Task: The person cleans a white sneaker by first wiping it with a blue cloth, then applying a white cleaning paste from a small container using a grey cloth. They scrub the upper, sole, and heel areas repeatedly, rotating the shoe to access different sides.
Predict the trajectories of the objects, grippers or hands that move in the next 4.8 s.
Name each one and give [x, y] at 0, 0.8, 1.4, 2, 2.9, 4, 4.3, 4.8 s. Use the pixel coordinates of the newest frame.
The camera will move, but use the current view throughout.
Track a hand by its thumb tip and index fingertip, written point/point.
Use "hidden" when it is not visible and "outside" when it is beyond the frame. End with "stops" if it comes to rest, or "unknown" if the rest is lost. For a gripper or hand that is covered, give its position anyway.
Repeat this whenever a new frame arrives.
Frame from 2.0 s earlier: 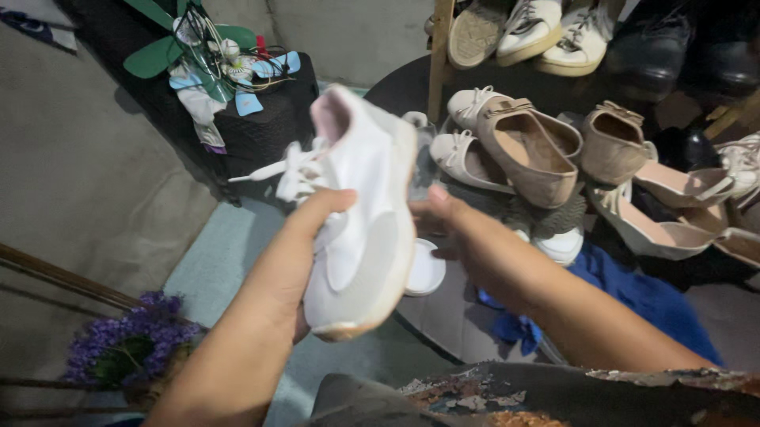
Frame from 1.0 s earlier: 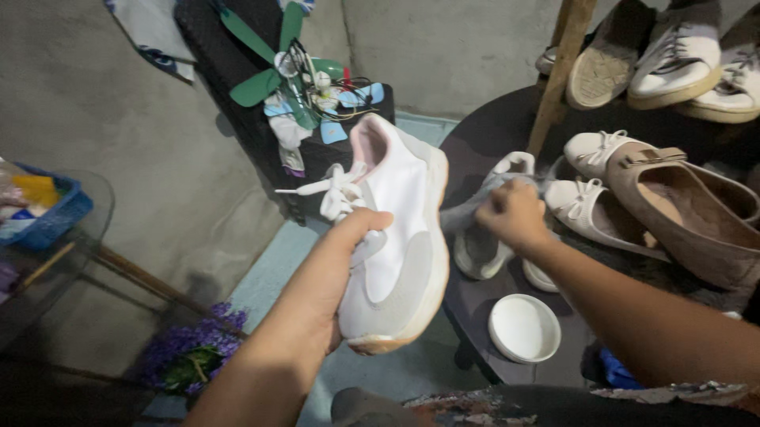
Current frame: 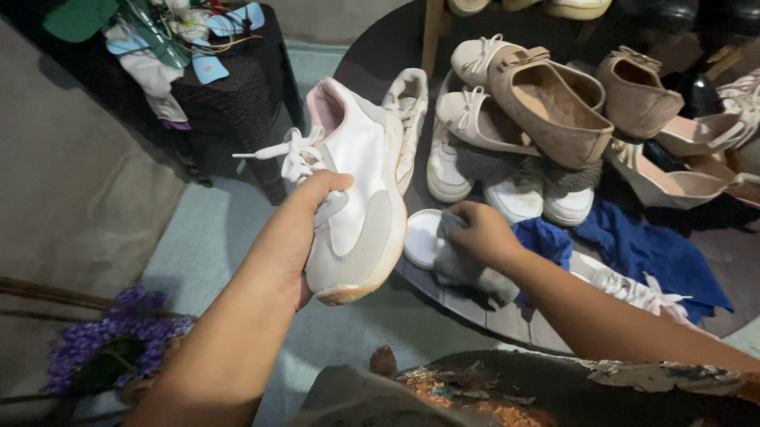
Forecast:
white sneaker with gum sole and pink lining: [356, 192] [336, 209] [340, 205] [377, 152] [433, 84] [430, 72] [430, 39] [426, 11]
grey cloth: [469, 266] [454, 277] [452, 275] [525, 183] [588, 190] [607, 207] [618, 184] [616, 195]
left hand: [341, 180]/[364, 187] [321, 198]/[346, 202] [326, 195]/[347, 198] [353, 129]/[398, 147] [400, 50]/[485, 102] [406, 39]/[475, 70] [408, 4]/[492, 80] outside/[462, 32]
right hand: [449, 231]/[452, 216] [416, 267]/[426, 252] [418, 263]/[421, 253] [567, 77]/[523, 86] [547, 80]/[552, 47] [556, 41]/outside [576, 39]/[565, 10] [596, 64]/[588, 24]

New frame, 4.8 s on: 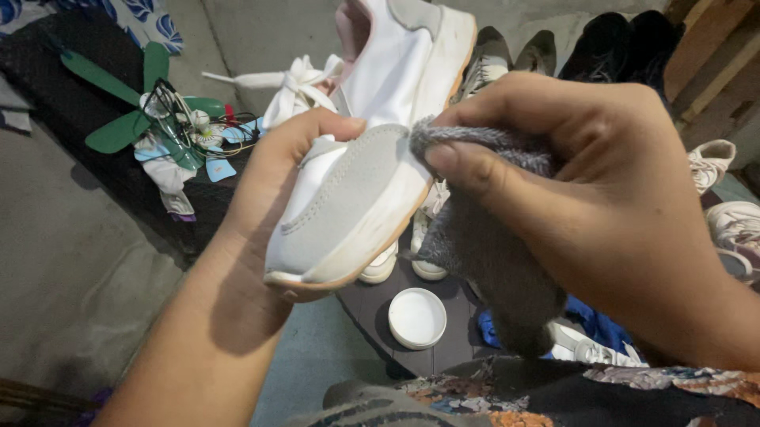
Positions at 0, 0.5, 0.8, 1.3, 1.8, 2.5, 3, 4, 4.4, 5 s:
white sneaker with gum sole and pink lining: [378, 140] [384, 138] [390, 142] [397, 127] [389, 137] [372, 136] [373, 118] [359, 107] [346, 96] [351, 117]
grey cloth: [493, 243] [497, 247] [519, 196] [518, 195] [481, 239] [436, 248] [441, 240] [425, 272] [452, 228] [468, 220]
left hand: [344, 124]/[402, 150] [353, 122]/[408, 148] [361, 130]/[422, 162] [369, 111]/[438, 147] [378, 114]/[435, 130] [365, 122]/[417, 127] [351, 102]/[404, 114] [330, 86]/[388, 91] [311, 73]/[378, 88] [318, 95]/[367, 102]
right hand: [457, 170]/[456, 150] [471, 187]/[462, 164] [464, 110]/[468, 91] [477, 132]/[464, 109] [438, 183]/[415, 159] [424, 222]/[420, 202] [445, 180]/[429, 167] [402, 206]/[406, 176] [425, 124]/[422, 104] [455, 129]/[450, 122]

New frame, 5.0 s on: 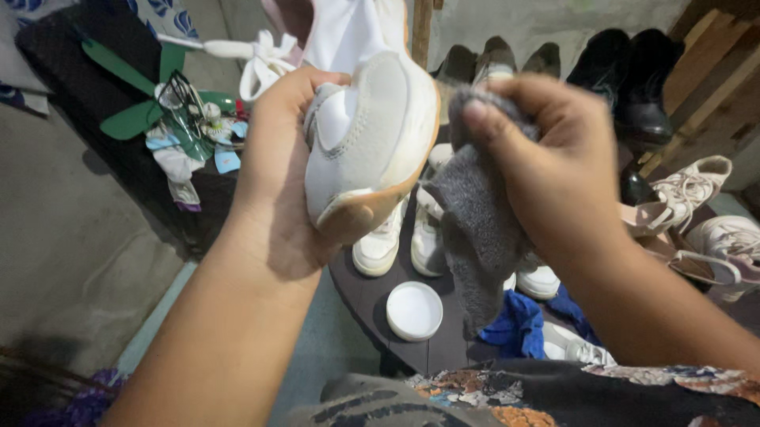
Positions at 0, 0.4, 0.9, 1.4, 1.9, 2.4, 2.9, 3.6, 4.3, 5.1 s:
white sneaker with gum sole and pink lining: [366, 101] [343, 162] [331, 218] [346, 241] [349, 245] [329, 238] [324, 218] [310, 174] [376, 216] [372, 216]
grey cloth: [477, 208] [475, 328] [433, 359] [422, 353] [422, 338] [455, 272] [469, 246] [417, 238] [453, 289] [423, 327]
left hand: [334, 77]/[383, 86] [310, 148]/[347, 145] [303, 208]/[342, 211] [319, 229]/[356, 237] [319, 238]/[355, 242] [307, 224]/[348, 229] [296, 200]/[340, 206] [283, 147]/[333, 141] [358, 190]/[411, 206] [359, 206]/[410, 214]
right hand: [468, 116]/[463, 110] [440, 282]/[444, 278] [396, 333]/[406, 310] [393, 329]/[397, 312] [398, 318]/[403, 309] [458, 214]/[448, 223] [469, 182]/[446, 178] [422, 199]/[402, 176] [517, 268]/[437, 244] [494, 317]/[420, 313]

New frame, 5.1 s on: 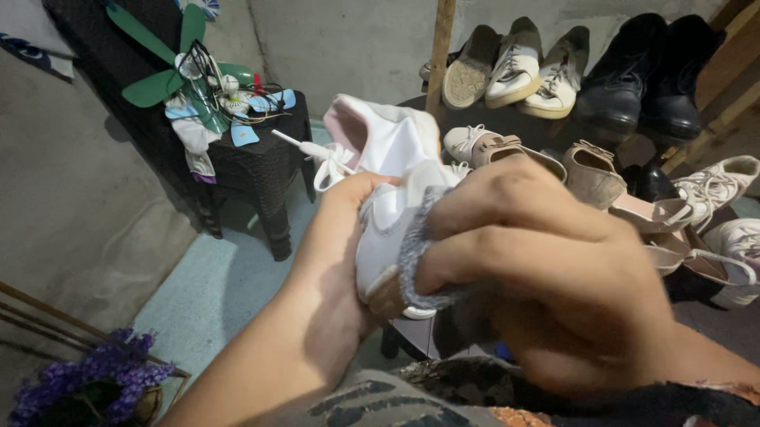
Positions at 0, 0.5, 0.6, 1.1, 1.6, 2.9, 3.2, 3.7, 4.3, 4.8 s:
white sneaker with gum sole and pink lining: [394, 190] [396, 195] [398, 198] [402, 186] [394, 165] [383, 155] [399, 159] [385, 160] [383, 168] [385, 168]
grey cloth: [442, 291] [459, 285] [452, 297] [465, 274] [455, 249] [458, 222] [483, 206] [452, 247] [451, 235] [453, 246]
left hand: [383, 179]/[430, 190] [390, 180]/[433, 195] [386, 186]/[426, 194] [388, 173]/[433, 179] [383, 154]/[428, 166] [375, 129]/[424, 137] [386, 138]/[439, 142] [384, 135]/[435, 137] [382, 149]/[431, 146] [384, 149]/[432, 149]
right hand: [508, 288]/[441, 275] [524, 300]/[452, 271] [504, 305]/[452, 280] [540, 283]/[479, 266] [512, 269]/[468, 238] [497, 207]/[452, 182] [525, 183]/[476, 133] [486, 251]/[455, 222] [515, 237]/[458, 211] [493, 244]/[431, 213]

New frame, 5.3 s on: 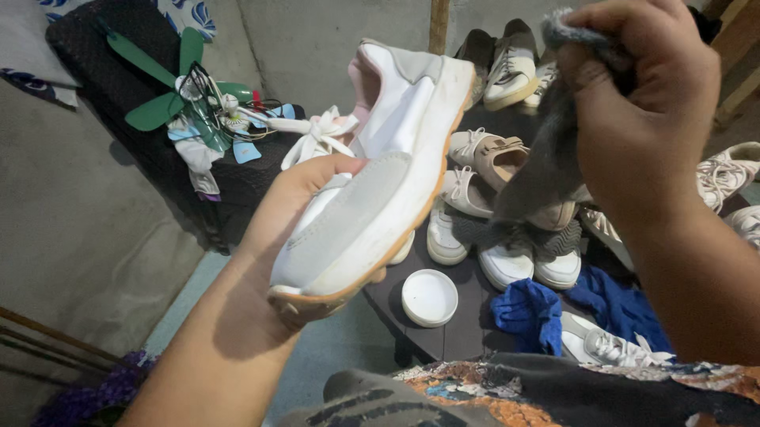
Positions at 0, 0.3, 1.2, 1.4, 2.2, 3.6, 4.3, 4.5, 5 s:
white sneaker with gum sole and pink lining: [374, 178] [378, 170] [401, 193] [402, 180] [409, 202] [529, 298] [414, 300] [383, 295] [350, 283]
grey cloth: [552, 130] [463, 206] [493, 217] [500, 199] [530, 163] [605, 236] [493, 282] [472, 320] [490, 334]
left hand: [354, 165]/[409, 190] [365, 161]/[421, 185] [394, 174]/[447, 198] [392, 158]/[443, 185] [391, 187]/[451, 208] [538, 190]/[537, 175] [407, 213]/[411, 208] [378, 215]/[386, 211] [350, 207]/[362, 205]
right hand: [564, 55]/[557, 52] [453, 141]/[446, 124] [486, 143]/[468, 129] [491, 134]/[465, 108] [532, 90]/[534, 70] [609, 185]/[576, 171] [473, 234]/[472, 239] [435, 289]/[438, 275] [420, 340]/[422, 308]

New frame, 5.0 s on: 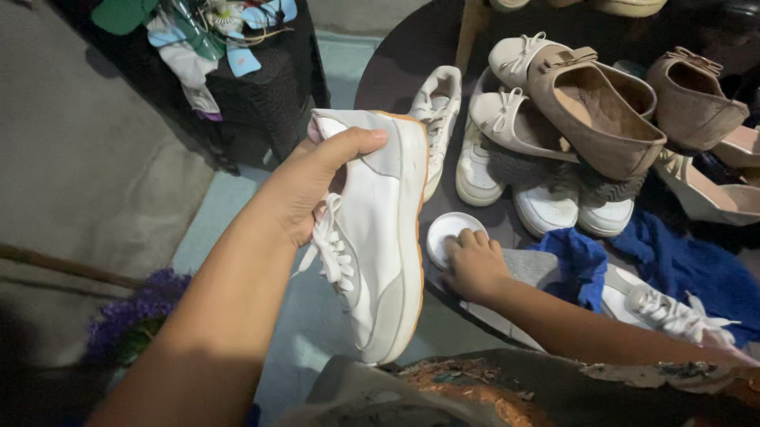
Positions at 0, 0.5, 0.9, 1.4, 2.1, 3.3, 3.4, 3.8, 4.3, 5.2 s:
white sneaker with gum sole and pink lining: [378, 232] [369, 209] [383, 203] [408, 194] [571, 178] [536, 233] [537, 228] [552, 239] [519, 238] [537, 211]
grey cloth: [522, 270] [527, 267] [521, 266] [509, 233] outside [749, 190] [723, 225] outside outside outside
left hand: [377, 139]/[390, 133] [371, 110]/[394, 111] [394, 100]/[414, 103] [431, 91]/[453, 92] [628, 23]/[626, 17] [666, 82]/[672, 110] [672, 83]/[670, 110] [699, 116]/[710, 131] [651, 119]/[656, 145] [679, 70]/[690, 95]
right hand: [445, 276]/[447, 242] [454, 278]/[455, 258] [456, 284]/[461, 264] [526, 186]/[512, 193] outside [735, 186]/[741, 154] [731, 229]/[716, 188] outside outside outside

